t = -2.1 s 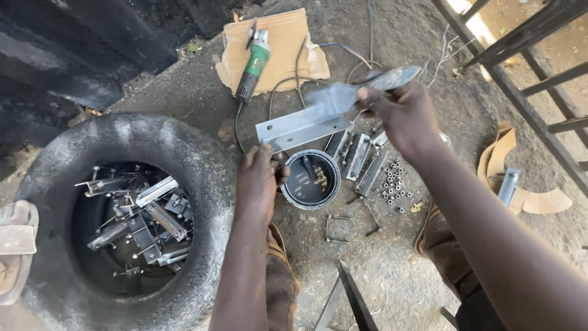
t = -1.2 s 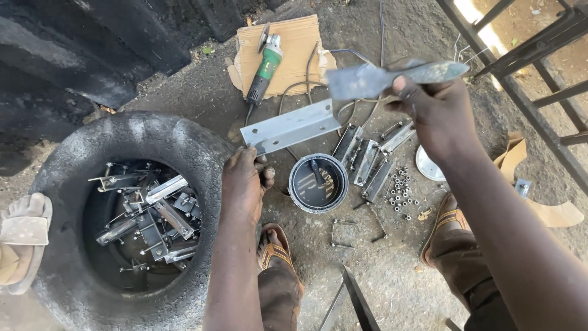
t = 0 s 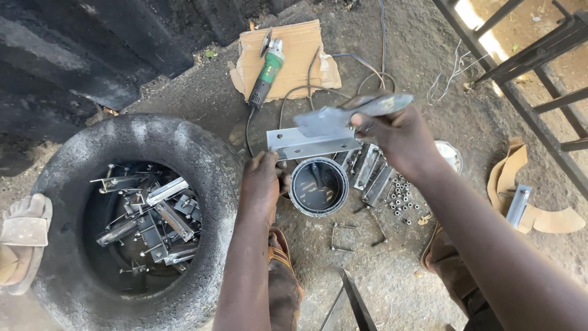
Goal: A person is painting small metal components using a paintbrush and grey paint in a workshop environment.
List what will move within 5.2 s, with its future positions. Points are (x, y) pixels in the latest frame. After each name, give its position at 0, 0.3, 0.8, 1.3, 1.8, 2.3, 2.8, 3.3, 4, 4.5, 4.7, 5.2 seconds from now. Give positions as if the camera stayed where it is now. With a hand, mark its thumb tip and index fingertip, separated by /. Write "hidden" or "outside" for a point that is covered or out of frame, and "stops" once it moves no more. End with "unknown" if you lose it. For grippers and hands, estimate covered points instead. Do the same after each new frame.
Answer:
grey paintbrush: (353, 113) (393, 89) (361, 110) (360, 109) (335, 143) (325, 133) (322, 142) (341, 122) (386, 104) (351, 120) (369, 110) (353, 117)
grey angle bracket with holes: (312, 143) (302, 137) (305, 141) (315, 145) (287, 147) (312, 160) (308, 157) (310, 153) (304, 128) (294, 123) stops
left hand: (275, 157)/(277, 156) (265, 156)/(273, 157) (269, 157)/(277, 158) (278, 156)/(289, 164) (266, 155)/(269, 161) (293, 162)/(293, 170) (284, 159)/(285, 161) (277, 159)/(292, 168) (264, 143)/(278, 150) (264, 144)/(277, 152) (260, 138)/(277, 149) (263, 141)/(279, 150)
right hand: (350, 119)/(348, 106) (391, 90)/(387, 82) (358, 113)/(360, 100) (358, 114)/(357, 105) (336, 147)/(332, 133) (327, 141)/(315, 127) (329, 147)/(323, 137) (341, 132)/(335, 120) (392, 101)/(392, 99) (356, 114)/(351, 110) (374, 105)/(374, 100) (359, 116)/(357, 109)

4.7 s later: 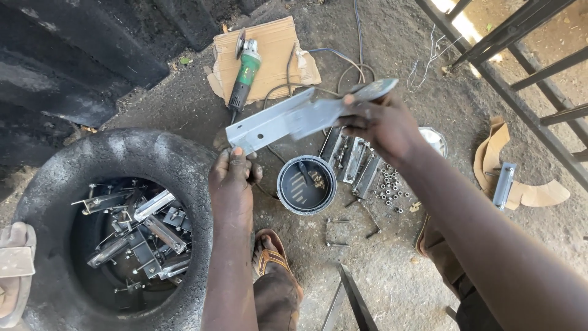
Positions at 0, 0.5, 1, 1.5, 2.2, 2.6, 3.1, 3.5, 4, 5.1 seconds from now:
grey paintbrush: (343, 106) (327, 115) (351, 104) (346, 107) (347, 124) (364, 93) (343, 115) (322, 118) (359, 105) (380, 114)
grey angle bracket with holes: (271, 123) (272, 126) (296, 168) (305, 161) (317, 170) (292, 161) (271, 145) (254, 145) (241, 149) (250, 134)
left hand: (235, 146)/(255, 154) (240, 148)/(257, 156) (270, 181)/(282, 157) (277, 183)/(294, 162) (287, 182)/(302, 169) (252, 173)/(258, 155) (229, 158)/(235, 148) (217, 156)/(221, 147) (199, 167)/(206, 164) (244, 167)/(248, 166)
right hand: (347, 100)/(348, 96) (332, 114)/(331, 106) (361, 97)/(360, 100) (361, 89)/(360, 102) (357, 102)/(352, 112) (379, 78)/(371, 93) (353, 107)/(345, 107) (337, 107)/(326, 106) (363, 93)/(365, 93) (390, 100)/(386, 107)

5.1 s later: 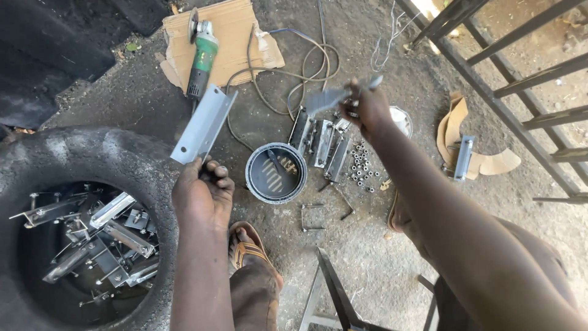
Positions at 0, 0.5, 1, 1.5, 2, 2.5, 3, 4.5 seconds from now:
grey paintbrush: (342, 94) (335, 141) (332, 146) stops
grey angle bracket with holes: (204, 124) (225, 127) (226, 134) (223, 135) (242, 147) (240, 151) (211, 131) (186, 123)
left hand: (201, 160)/(206, 159) (217, 159)/(224, 161) (218, 157)/(229, 157) (217, 149)/(227, 156) (240, 148)/(238, 153) (230, 144)/(247, 147) (212, 156)/(233, 157) (194, 167)/(197, 157)
right hand: (351, 79)/(348, 87) (344, 147)/(338, 154) (270, 126)/(274, 124) (233, 154)/(229, 150) (242, 145)/(238, 138) (243, 135)/(246, 132) (238, 143)/(243, 120) (309, 232)/(309, 228)

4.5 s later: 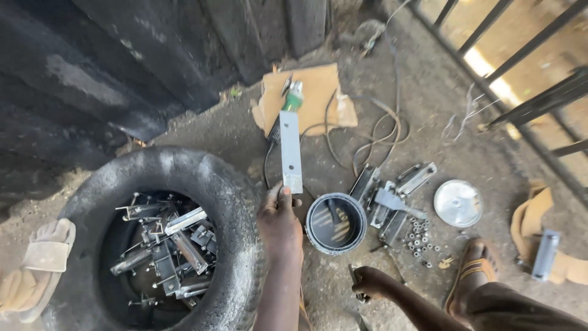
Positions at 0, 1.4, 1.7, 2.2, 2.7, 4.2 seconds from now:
grey angle bracket with holes: (290, 152) (379, 148) (387, 149) (393, 151) (392, 153) (376, 182)
metal bar with two long bolts: (356, 280) (436, 144) (433, 145) (433, 147) (430, 152) (382, 178)
left hand: (286, 190)/(288, 182) (354, 193)/(358, 178) (360, 195)/(364, 180) (364, 199)/(368, 186) (363, 199)/(368, 187) (356, 208)/(359, 200)
right hand: (355, 290)/(357, 286) (459, 133)/(437, 154) (454, 130)/(433, 151) (453, 133)/(433, 156) (446, 135)/(429, 157) (416, 177)/(420, 169)

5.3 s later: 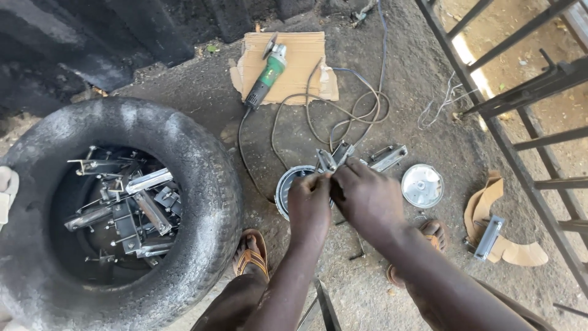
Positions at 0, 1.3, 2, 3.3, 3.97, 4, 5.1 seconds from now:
grey paintbrush: (381, 179) (381, 179) (381, 179) (299, 189) (293, 187) (296, 186) (383, 152)
grey angle bracket with holes: (326, 162) (285, 166) (284, 164) (258, 138) (263, 134) (262, 133) (257, 122)
metal bar with two long bolts: (323, 161) (293, 160) (291, 160) (267, 130) (272, 126) (272, 125) (267, 113)
left hand: (328, 176)/(340, 185) (294, 191)/(263, 155) (276, 195)/(262, 145) (274, 172)/(229, 120) (279, 170)/(236, 114) (278, 170)/(237, 114) (277, 147)/(231, 107)
right hand: (335, 185)/(340, 182) (347, 190)/(351, 173) (378, 199)/(383, 191) (307, 192)/(309, 187) (318, 175)/(321, 184) (322, 173)/(324, 183) (388, 141)/(375, 150)

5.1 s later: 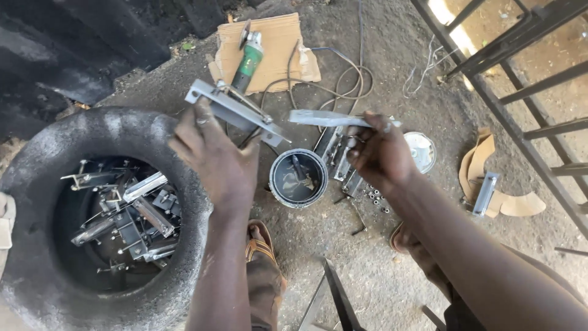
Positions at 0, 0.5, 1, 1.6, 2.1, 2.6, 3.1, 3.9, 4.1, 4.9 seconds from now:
grey paintbrush: (345, 120) (361, 111) (348, 116) (351, 120) (355, 125) (353, 117) (346, 121) (307, 171) (318, 160) (326, 152)
grey angle bracket with holes: (235, 113) (258, 110) (255, 110) (249, 111) (246, 112) (240, 115) (241, 114) (254, 178) (254, 177) (259, 175)
metal bar with two long bolts: (243, 103) (266, 104) (263, 106) (261, 107) (254, 107) (248, 107) (249, 106) hidden hidden hidden
left hand: (260, 135)/(207, 102) (278, 142)/(231, 95) (281, 135)/(226, 94) (266, 143)/(224, 96) (263, 146)/(216, 100) (260, 142)/(209, 101) (262, 146)/(212, 103) (277, 179)/(227, 175) (274, 176)/(222, 168) (281, 171)/(234, 168)
right hand: (366, 113)/(355, 124) (362, 113)/(359, 123) (355, 116)/(351, 127) (355, 119)/(354, 126) (357, 125)/(358, 128) (357, 121)/(356, 124) (348, 123)/(346, 126) (308, 185)/(304, 174) (318, 172)/(318, 160) (323, 170)/(320, 155)

